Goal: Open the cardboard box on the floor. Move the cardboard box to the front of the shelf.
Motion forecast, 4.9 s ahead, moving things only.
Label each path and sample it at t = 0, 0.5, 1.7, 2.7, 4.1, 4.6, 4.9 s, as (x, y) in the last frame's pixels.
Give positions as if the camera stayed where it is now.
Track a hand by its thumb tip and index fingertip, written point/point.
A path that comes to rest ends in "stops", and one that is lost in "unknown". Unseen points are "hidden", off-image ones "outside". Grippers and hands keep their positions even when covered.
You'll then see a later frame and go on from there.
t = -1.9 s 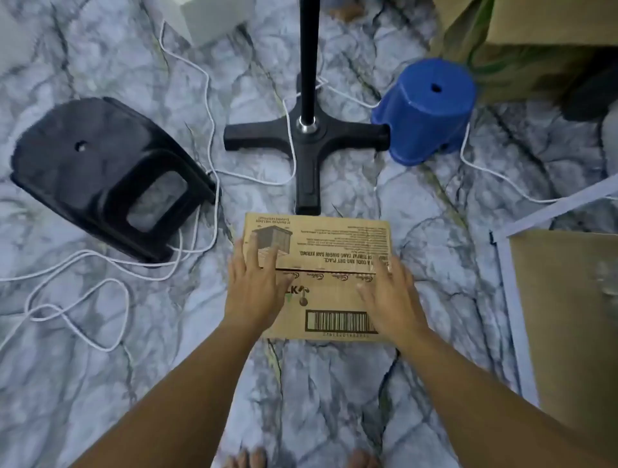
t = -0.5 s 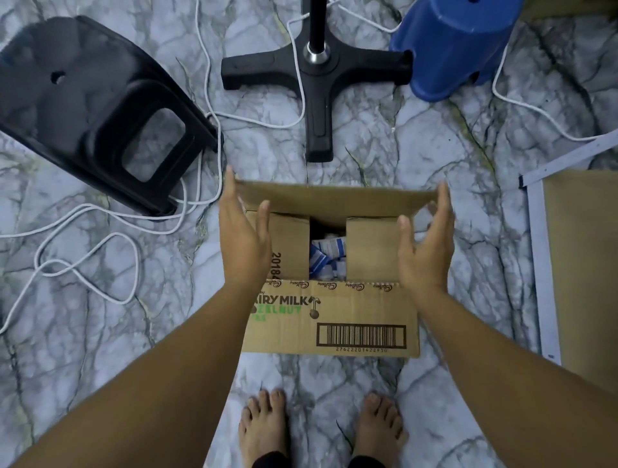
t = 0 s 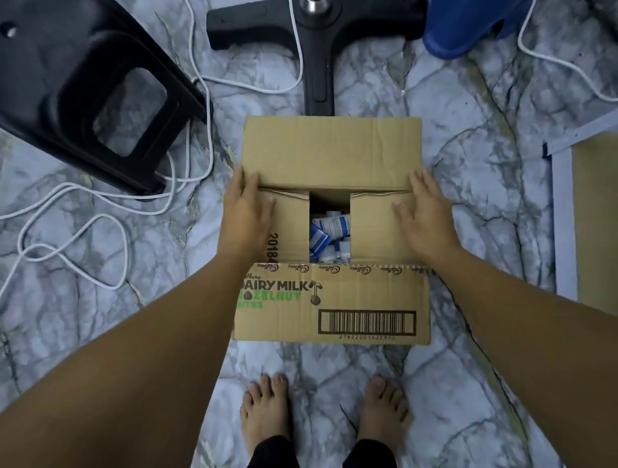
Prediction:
brown cardboard box: (331, 236) (329, 261) (328, 281) (331, 275) outside hidden hidden
right hand: (392, 186)/(411, 155) (389, 287)/(390, 287) (363, 320)/(374, 287) (456, 298)/(471, 262) (590, 409)/(554, 308) unknown

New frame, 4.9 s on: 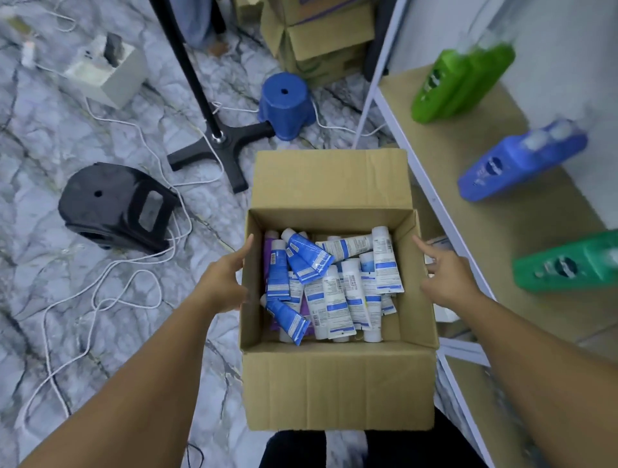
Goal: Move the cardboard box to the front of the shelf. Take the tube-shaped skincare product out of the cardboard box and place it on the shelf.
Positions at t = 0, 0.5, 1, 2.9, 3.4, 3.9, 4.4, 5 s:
brown cardboard box: (338, 288) (378, 361) (387, 368) (387, 381) stops
dark blue tube with white cap: (309, 252) (309, 252) (309, 252) (410, 380) (510, 399) hidden hidden hidden
white tube with blue stripes: (386, 261) (386, 261) (386, 261) (427, 393) (532, 440) outside outside outside
left hand: (243, 296)/(255, 233) (309, 361)/(314, 313) (330, 362)/(340, 328) (390, 365)/(388, 366) (513, 400)/(510, 397) unknown
right hand: (427, 283)/(414, 236) (440, 357)/(430, 320) (434, 372)/(430, 342) (425, 370)/(424, 369) (549, 420)/(543, 416) outside outside outside

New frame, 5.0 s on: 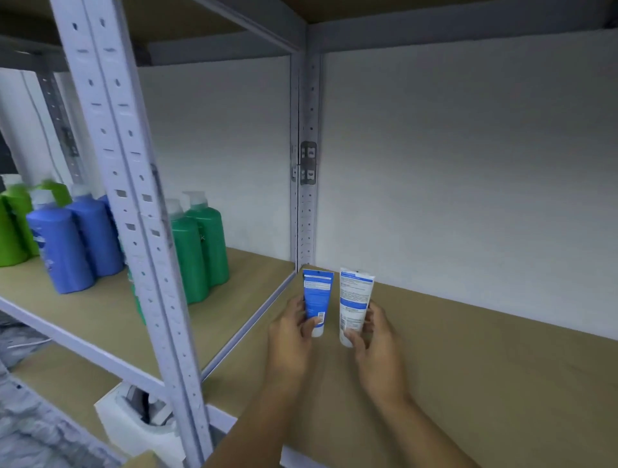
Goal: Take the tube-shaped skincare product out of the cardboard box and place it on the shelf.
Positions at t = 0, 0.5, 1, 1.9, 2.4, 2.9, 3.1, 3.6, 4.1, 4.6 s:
white tube with blue stripes: (353, 305) (345, 264) stops
white tube with blue stripes: outside outside outside outside outside outside outside outside (208, 423) (313, 398)
white tube with blue stripes: outside outside outside outside outside outside outside outside (276, 404) (367, 396)
right hand: (349, 333)/(357, 303) (342, 284)/(353, 263) (341, 311)/(350, 289) outside unknown

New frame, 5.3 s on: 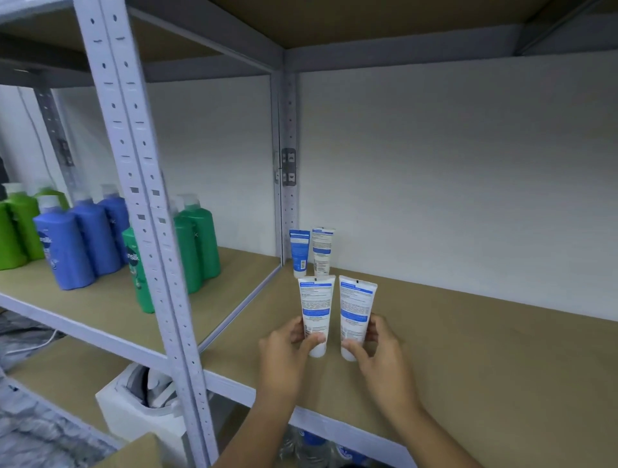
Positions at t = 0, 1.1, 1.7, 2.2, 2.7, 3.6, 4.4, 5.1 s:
white tube with blue stripes: (316, 313) (351, 259) stops
white tube with blue stripes: (355, 316) (378, 263) stops
white tube with blue stripes: outside outside outside outside outside outside (157, 442) (352, 348)
white tube with blue stripes: outside outside outside outside outside outside (210, 419) (394, 343)
left hand: (324, 335)/(316, 316) (344, 272)/(343, 265) (306, 333)/(306, 328) outside outside outside (199, 427)/(169, 398) (375, 352)/(344, 312)
right hand: (344, 342)/(355, 319) (369, 283)/(381, 266) (327, 335)/(335, 322) outside outside outside (195, 432)/(227, 409) (372, 356)/(400, 338)

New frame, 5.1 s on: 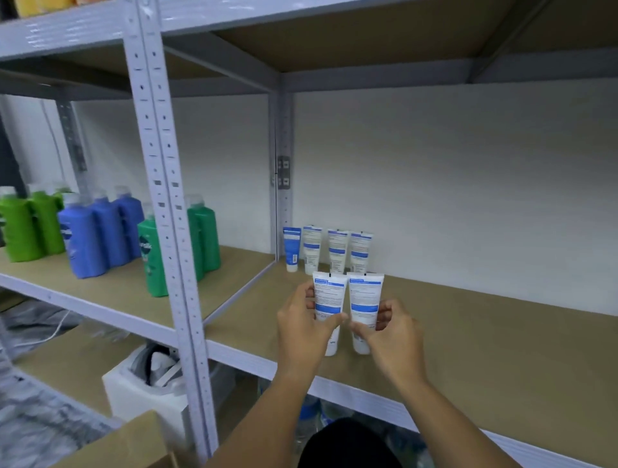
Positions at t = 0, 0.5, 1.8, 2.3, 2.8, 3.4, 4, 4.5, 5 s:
white tube with blue stripes: (328, 309) (339, 303) (386, 262) stops
white tube with blue stripes: (364, 309) (372, 307) (412, 263) stops
left hand: (349, 316)/(324, 284) (354, 341)/(338, 316) (390, 282)/(380, 271) (366, 310)/(362, 303) (217, 383)/(222, 375) outside outside outside outside
right hand: (347, 322)/(371, 309) (356, 331)/(378, 309) (399, 279)/(418, 266) (386, 313)/(393, 297) (235, 365)/(234, 358) outside outside outside outside

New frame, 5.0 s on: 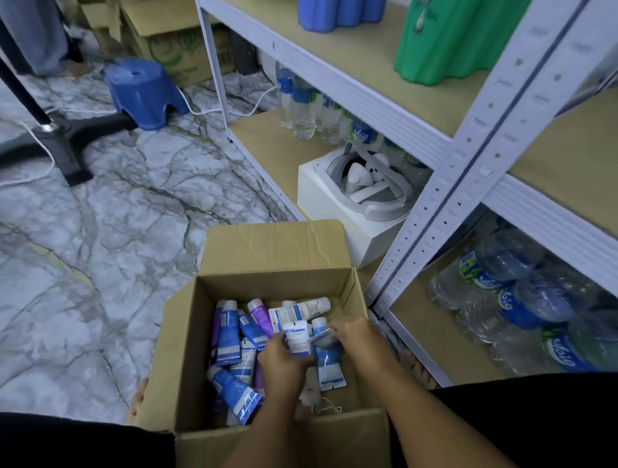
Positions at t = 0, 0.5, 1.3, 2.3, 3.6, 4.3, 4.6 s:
white tube with blue stripes: (297, 343) (365, 281) outside outside outside outside hidden
light blue and white tube: (325, 337) (410, 284) outside outside outside hidden hidden
left hand: (316, 362)/(298, 342) (395, 291)/(362, 252) outside outside outside (294, 363)/(288, 359) (306, 385)/(291, 375)
right hand: (335, 334)/(331, 332) (427, 266)/(427, 266) outside outside outside (341, 331)/(339, 316) (333, 371)/(332, 360)

